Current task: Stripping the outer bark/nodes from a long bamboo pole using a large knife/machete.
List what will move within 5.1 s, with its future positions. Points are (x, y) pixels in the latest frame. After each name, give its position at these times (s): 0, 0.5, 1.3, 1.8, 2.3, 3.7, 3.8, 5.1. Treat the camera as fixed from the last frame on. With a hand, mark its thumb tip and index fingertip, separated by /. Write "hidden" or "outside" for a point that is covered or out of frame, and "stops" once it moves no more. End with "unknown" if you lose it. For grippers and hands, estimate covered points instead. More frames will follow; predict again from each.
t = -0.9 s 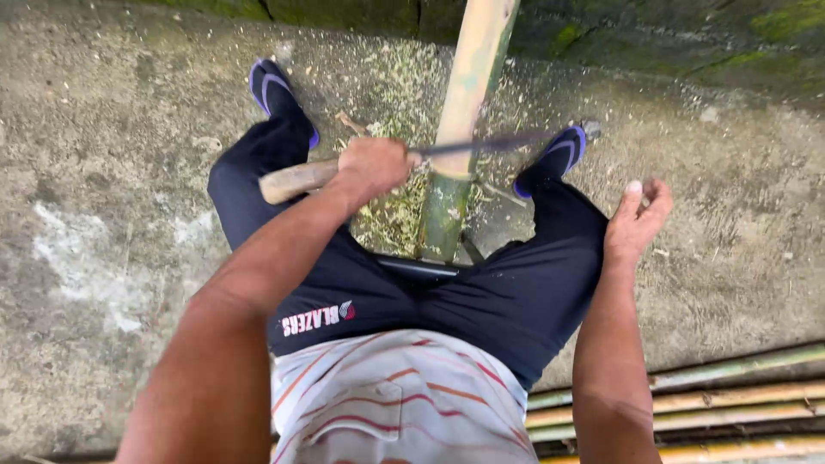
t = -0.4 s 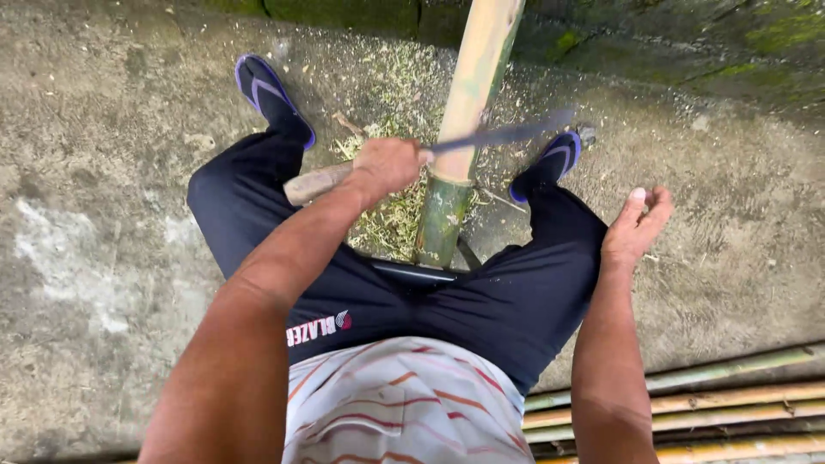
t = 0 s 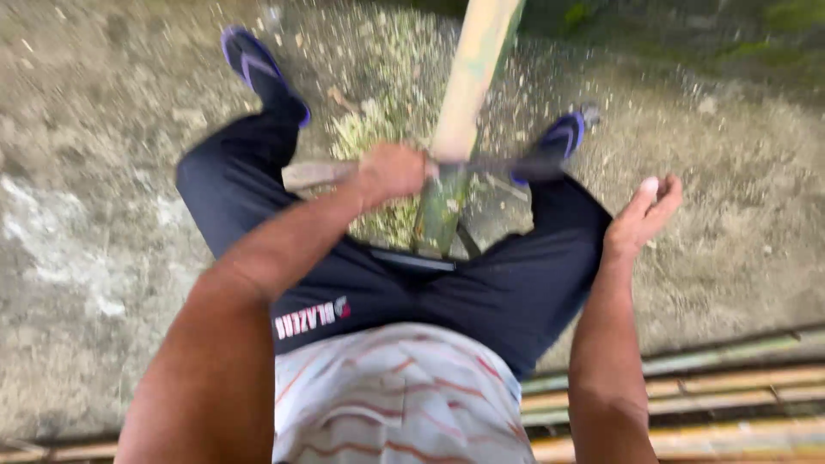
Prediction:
machete with wooden handle: (432, 169) (445, 127) (451, 164) (447, 153) (444, 109) outside outside outside
left hand: (437, 161)/(414, 164) (434, 157)/(413, 155) (436, 166)/(415, 164) (444, 160)/(414, 168) (413, 121)/(421, 112) outside outside outside
right hand: (652, 181)/(673, 172) (648, 183)/(672, 174) (643, 174)/(669, 166) (626, 160)/(647, 152) (570, 86)/(554, 109) outside outside outside

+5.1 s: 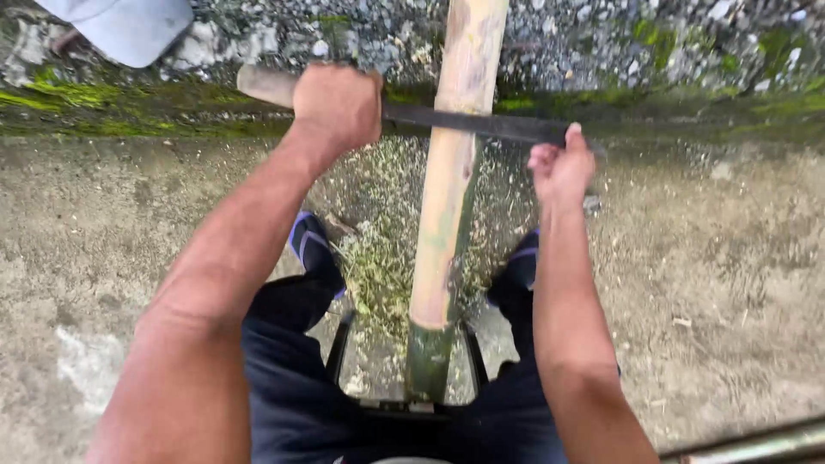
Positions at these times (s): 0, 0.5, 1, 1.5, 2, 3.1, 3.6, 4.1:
machete with wooden handle: (423, 116) (422, 151) (444, 119) (452, 142) (456, 126) (442, 136) (445, 156) (452, 146)
left hand: (362, 125)/(360, 123) (359, 135)/(356, 133) (368, 123)/(363, 119) (370, 147)/(366, 144) (369, 143)/(366, 135) (359, 148)/(357, 148) (363, 153)/(359, 152) (367, 155)/(364, 152)
right hand: (575, 143)/(554, 144) (578, 137)/(556, 144) (600, 99)/(575, 110) (596, 104)/(572, 124) (602, 110)/(578, 118) (596, 122)/(572, 139) (588, 106)/(565, 124) (594, 111)/(573, 125)

